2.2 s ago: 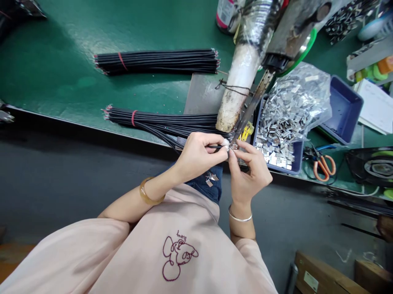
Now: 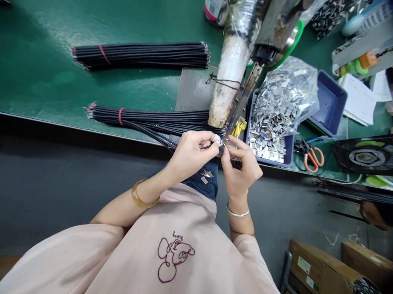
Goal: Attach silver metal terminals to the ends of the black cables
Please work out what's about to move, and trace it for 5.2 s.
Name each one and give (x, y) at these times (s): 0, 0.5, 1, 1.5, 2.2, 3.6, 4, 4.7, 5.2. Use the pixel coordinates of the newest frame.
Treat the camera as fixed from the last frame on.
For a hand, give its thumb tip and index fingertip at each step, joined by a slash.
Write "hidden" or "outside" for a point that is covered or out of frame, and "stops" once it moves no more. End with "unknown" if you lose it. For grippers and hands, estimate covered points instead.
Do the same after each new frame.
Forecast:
black cable: hidden hidden hidden hidden (156, 133) (157, 140) stops
silver metal terminal: (225, 142) (224, 145) (217, 171) hidden hidden hidden hidden hidden hidden
silver metal terminal: hidden hidden hidden (260, 147) (261, 155) (239, 157) (222, 151) (221, 152) (222, 149)
left hand: (218, 146)/(215, 154) (218, 149)/(216, 156) (211, 170)/(214, 173) (210, 141)/(211, 144) (214, 155)/(215, 158) (214, 156)/(214, 160) (217, 155)/(215, 160) (217, 157)/(218, 162) (217, 156)/(216, 156)
right hand: (226, 149)/(225, 151) (224, 154)/(225, 156) (299, 166)/(304, 162) (262, 145)/(262, 145) (259, 154)/(266, 163) (246, 160)/(243, 163) (224, 154)/(220, 154) (225, 159)/(222, 158) (226, 155)/(223, 154)

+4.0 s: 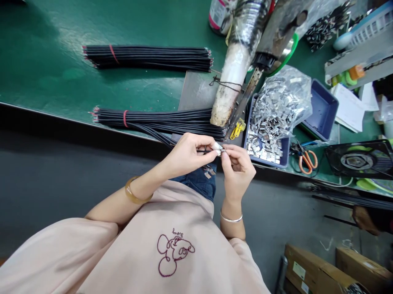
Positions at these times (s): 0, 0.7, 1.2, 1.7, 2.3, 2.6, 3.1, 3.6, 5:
silver metal terminal: (223, 149) (222, 150) (222, 147) (223, 149) (226, 145) (226, 143) (227, 139) (227, 141) (226, 149)
left hand: (218, 153)/(216, 158) (217, 155)/(218, 160) (217, 153)/(216, 154) (219, 151)/(216, 154) (219, 148)/(216, 155) (219, 146)/(220, 150) (222, 142)/(221, 147) (221, 145)/(220, 149) (219, 150)/(216, 156)
right hand: (224, 153)/(221, 152) (225, 157)/(223, 156) (226, 153)/(223, 152) (229, 158)/(229, 158) (222, 156)/(223, 158) (227, 152)/(226, 151) (227, 147)/(226, 148) (226, 147)/(226, 147) (225, 155)/(226, 155)

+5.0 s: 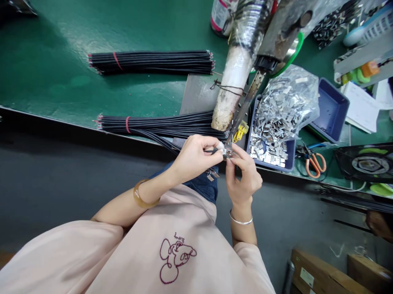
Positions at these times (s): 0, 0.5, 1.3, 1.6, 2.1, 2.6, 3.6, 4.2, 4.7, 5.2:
silver metal terminal: (228, 153) (226, 166) (222, 159) (228, 153) (228, 147) (229, 145) hidden hidden hidden hidden
silver metal terminal: hidden hidden hidden hidden hidden hidden (272, 149) (288, 148) (231, 150) (225, 151)
left hand: (221, 154)/(217, 160) (221, 164)/(215, 173) (220, 161)/(215, 169) (223, 158)/(217, 165) (224, 151)/(217, 157) (223, 148)/(219, 156) (210, 140)/(214, 140) (218, 159)/(223, 159) (219, 156)/(216, 160) (219, 157)/(219, 161)
right hand: (227, 159)/(228, 160) (230, 157)/(233, 162) (222, 161)/(222, 164) (267, 166)/(270, 162) (228, 154)/(227, 154) (228, 155)/(227, 157) (272, 148)/(274, 153) (289, 150)/(290, 159) (235, 155)/(232, 156) (227, 156)/(225, 154)

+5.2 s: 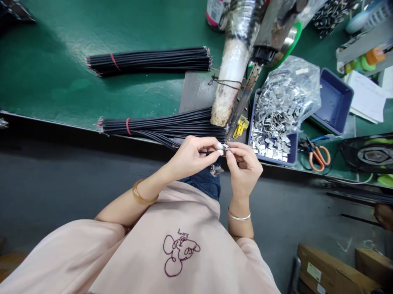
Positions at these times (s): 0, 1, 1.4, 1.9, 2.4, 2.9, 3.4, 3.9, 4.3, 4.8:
silver metal terminal: (225, 147) (227, 146) (224, 150) (223, 148) (223, 149) (225, 152) (225, 144) (229, 142) (228, 139) (228, 138)
left hand: (220, 153)/(220, 157) (218, 154)/(215, 160) (221, 155)/(216, 161) (220, 154)/(216, 161) (222, 160)/(219, 163) (219, 153)/(217, 158) (221, 146)/(219, 155) stops
right hand: (227, 152)/(226, 150) (228, 154)/(226, 151) (225, 155)/(223, 154) (227, 156)/(223, 152) (226, 155)/(225, 156) (230, 158)/(230, 157) (226, 154)/(226, 158) (228, 150)/(228, 150) (227, 147)/(228, 150) (228, 147)/(227, 147)

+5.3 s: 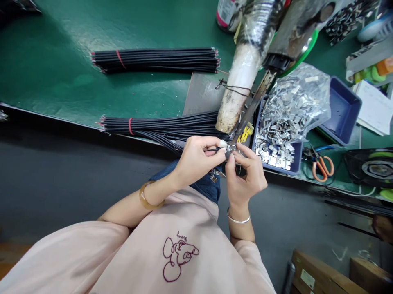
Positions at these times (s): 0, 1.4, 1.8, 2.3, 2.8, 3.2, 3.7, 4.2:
silver metal terminal: (232, 148) (230, 158) (229, 151) (231, 153) (232, 156) (229, 159) (232, 152) (231, 147)
left hand: (225, 151)/(224, 157) (222, 159)/(224, 165) (224, 154)/(226, 157) (224, 154)/(224, 160) (221, 161)/(219, 165) (222, 163)/(218, 169) (227, 156)/(222, 165) (225, 152)/(222, 157)
right hand: (231, 156)/(231, 157) (261, 167)/(267, 163) (231, 157)/(232, 158) (232, 162)/(231, 164) (236, 161)/(235, 162) (236, 159)/(234, 163) (234, 161)/(234, 162) (232, 156)/(232, 159)

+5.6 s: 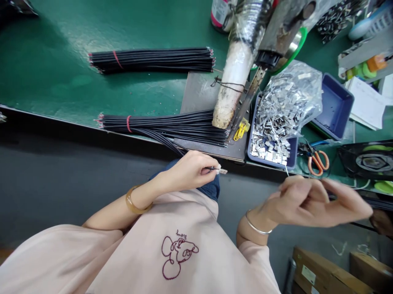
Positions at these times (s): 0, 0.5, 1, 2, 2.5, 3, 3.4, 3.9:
silver metal terminal: hidden (266, 145) (276, 147) (225, 150) (225, 151) (232, 147) (229, 149) (229, 146)
left hand: (216, 171)/(217, 176) (216, 141)/(214, 145) (208, 158)/(206, 162) (220, 155)/(219, 159) (220, 157)/(220, 161) (221, 153)/(217, 158) (221, 152)/(219, 156) (221, 149)/(220, 155)

